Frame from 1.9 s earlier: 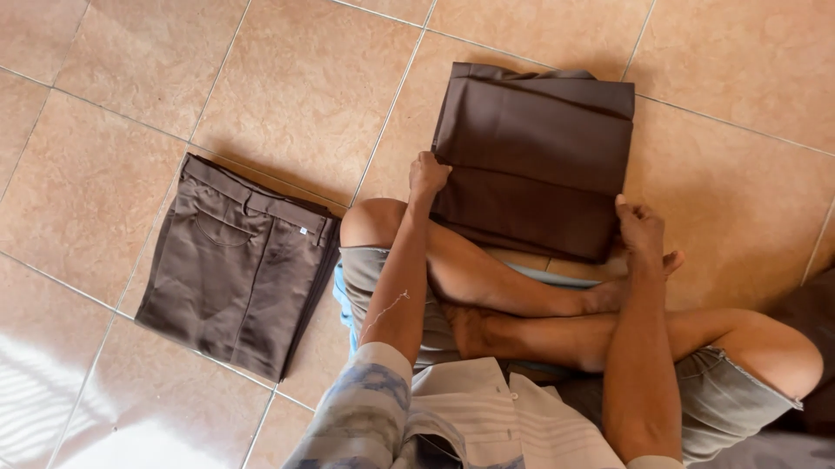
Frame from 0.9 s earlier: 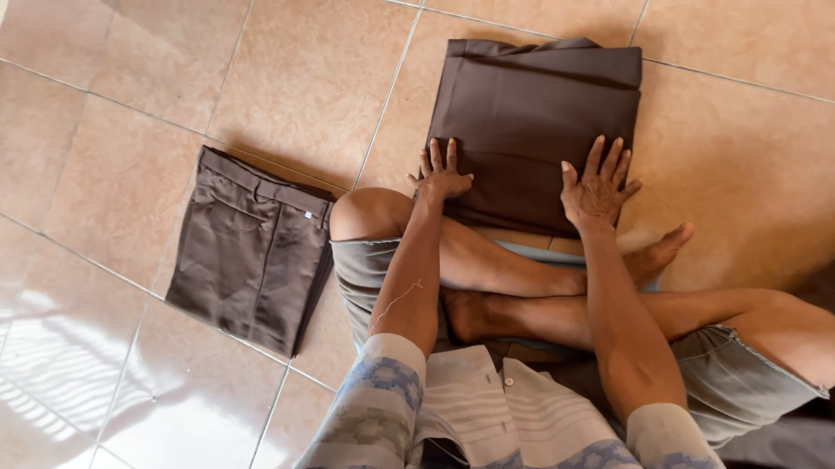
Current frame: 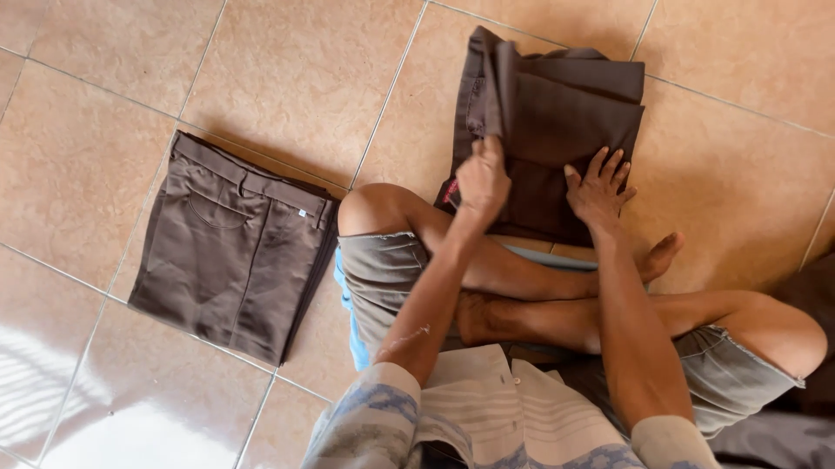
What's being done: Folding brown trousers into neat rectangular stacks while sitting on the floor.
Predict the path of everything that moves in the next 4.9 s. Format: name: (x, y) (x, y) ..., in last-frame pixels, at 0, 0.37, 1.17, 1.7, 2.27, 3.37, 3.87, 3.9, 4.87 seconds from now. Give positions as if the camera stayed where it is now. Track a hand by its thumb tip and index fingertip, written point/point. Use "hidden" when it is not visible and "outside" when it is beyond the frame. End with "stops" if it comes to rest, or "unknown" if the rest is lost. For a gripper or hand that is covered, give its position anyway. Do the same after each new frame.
brown trousers: (548, 141) (547, 140) (563, 131) (559, 98) (552, 133) (579, 136) (583, 131) stops
left hand: (489, 166)/(488, 149) (529, 208)/(518, 187) (501, 171)/(504, 168) (511, 181)/(486, 135) (480, 167)/(466, 148) (554, 242)/(539, 238) (500, 188)/(494, 180) (505, 186)/(498, 178) (490, 174)/(486, 181)
right hand: (573, 162)/(604, 150) (526, 159)/(547, 159) (495, 137)/(517, 136) (596, 92)/(621, 72) (605, 188)/(623, 193) (616, 191)/(652, 151) (552, 206)/(596, 175) stops

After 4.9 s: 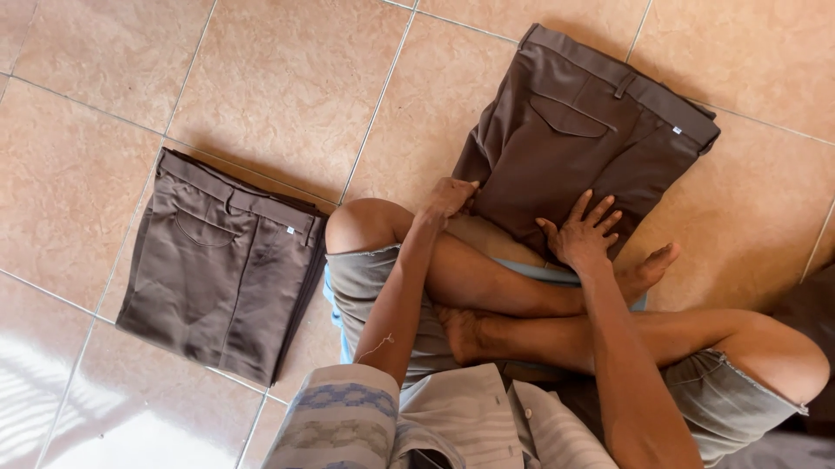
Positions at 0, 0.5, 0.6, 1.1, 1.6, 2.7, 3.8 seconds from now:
left hand: (479, 190)/(476, 197) (473, 188)/(479, 188) (468, 186)/(474, 184) (447, 177)/(454, 161) (479, 194)/(466, 201) (461, 187)/(450, 182) (436, 160)/(429, 166)
right hand: (543, 222)/(590, 193) (544, 223)/(589, 193) (543, 222)/(588, 194) (542, 221)/(588, 194) (544, 220)/(590, 194) (543, 219)/(590, 194) (572, 269)/(570, 247)

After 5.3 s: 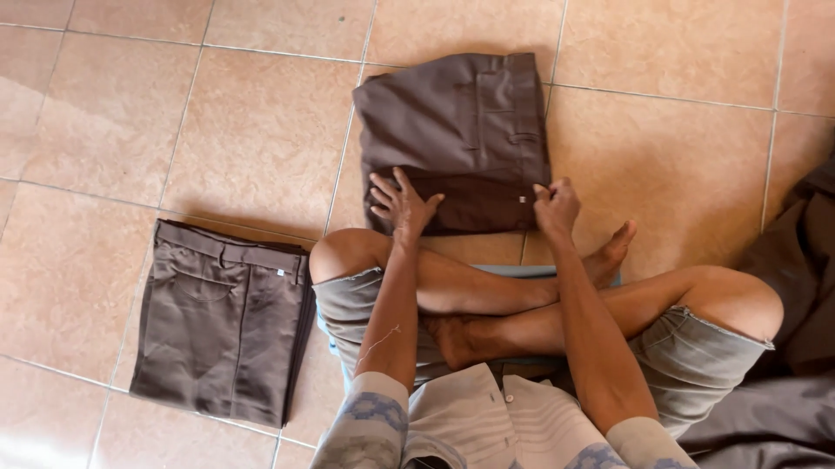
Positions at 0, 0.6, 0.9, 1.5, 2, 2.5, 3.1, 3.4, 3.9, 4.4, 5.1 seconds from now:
brown trousers: (457, 143) (473, 156) (469, 156) (483, 157) (493, 160) (496, 154) (497, 158) (495, 165) (416, 177) (153, 321) (209, 329)
left hand: (441, 200)/(395, 170) (451, 198)/(405, 161) (447, 190)/(403, 161) (446, 192)/(409, 159) (415, 173)/(389, 169) (415, 171)/(387, 167) (409, 174)/(394, 172) (403, 188)/(390, 183) (293, 202)/(283, 199) (71, 468)/outside (172, 405)/(131, 428)
right hand: (535, 187)/(549, 192) (506, 202)/(531, 178) (519, 195)/(542, 171) (544, 187)/(571, 194) (553, 180)/(577, 185) (560, 175)/(580, 183) (558, 177)/(572, 180) (559, 182)/(563, 183) (489, 139)/(494, 142) (135, 246)/(151, 241) (219, 307)/(192, 280)

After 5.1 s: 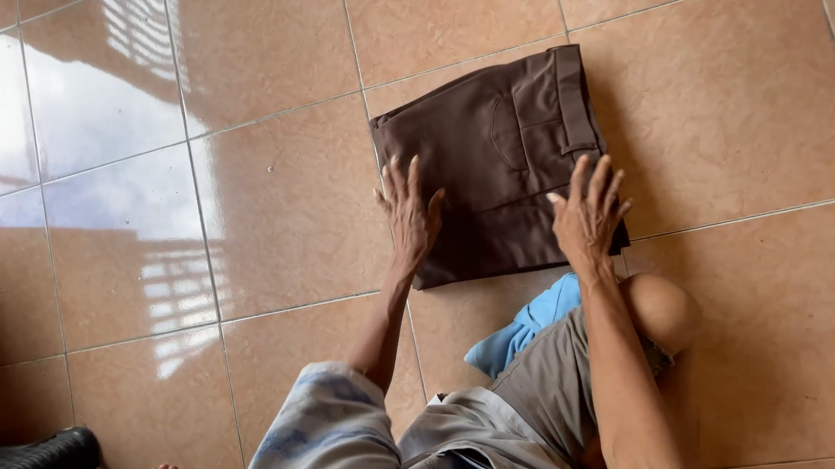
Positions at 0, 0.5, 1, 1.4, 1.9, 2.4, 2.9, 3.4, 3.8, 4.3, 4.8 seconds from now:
brown trousers: (496, 169) (492, 169) (480, 189) stops
left hand: (441, 194)/(407, 161) (441, 187)/(400, 154) (466, 184)/(424, 143) (700, 285)/(685, 213) outside outside outside outside outside outside outside
right hand: (557, 198)/(587, 161) (541, 206)/(569, 176) (590, 215)/(636, 182) (802, 420)/outside outside outside outside outside outside outside outside

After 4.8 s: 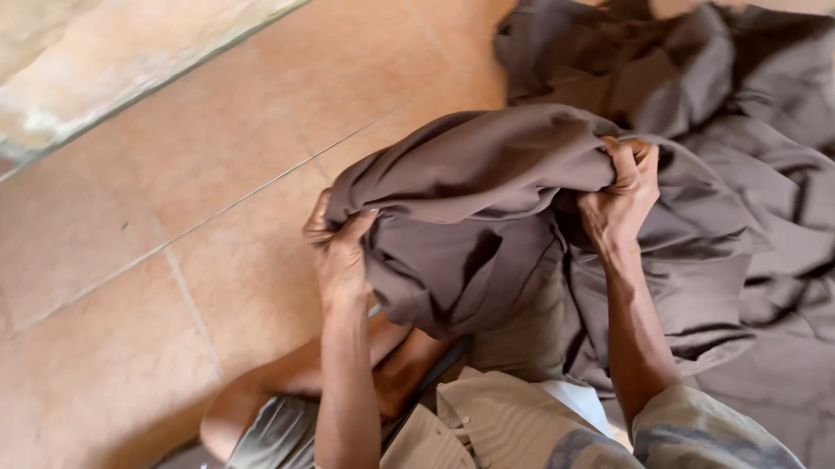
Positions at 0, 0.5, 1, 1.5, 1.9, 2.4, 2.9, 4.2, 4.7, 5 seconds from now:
brown trousers: (522, 202) (377, 198) (352, 212) (317, 209) (328, 191) (313, 217) (358, 199) stops
left hand: (374, 209)/(358, 193) (228, 313)/(223, 309) (321, 317)/(279, 299) (272, 309)/(267, 307) (267, 305)/(260, 298) (176, 349)/(177, 344) (308, 264)/(271, 258) (359, 263)/(320, 241) (349, 262)/(332, 248) (348, 262)/(334, 250)
right hand: (580, 173)/(591, 145) (355, 187)/(315, 147) (452, 210)/(480, 184) (338, 132)/(322, 102) (368, 263)/(356, 213) (374, 243)/(406, 241) (424, 171)/(428, 154) (362, 248)/(345, 246) stops

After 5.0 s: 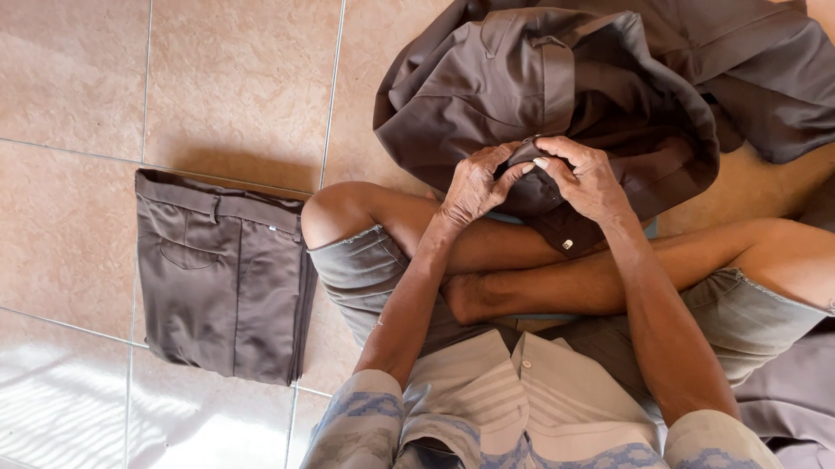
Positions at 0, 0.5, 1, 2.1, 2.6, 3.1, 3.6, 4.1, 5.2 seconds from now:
brown trousers: (581, 102) (589, 104) (602, 110) (573, 104) (498, 77) (530, 85) (531, 92) (559, 84) (575, 90)
left hand: (531, 168)/(525, 143) (474, 120)/(472, 118) (436, 111)/(441, 118) (546, 206)/(548, 175) (271, 127)/(272, 137) (316, 124)/(307, 118) (331, 72)/(304, 72) (320, 39)/(294, 38) (295, 142)/(304, 144)
right hand: (544, 162)/(532, 141) (606, 166)/(599, 129) (654, 214)/(631, 177) (559, 198)/(556, 181) (578, 152)/(610, 87) (642, 127)/(648, 103) (421, 203)/(450, 171) (562, 116)/(562, 105) (665, 130)/(695, 81)

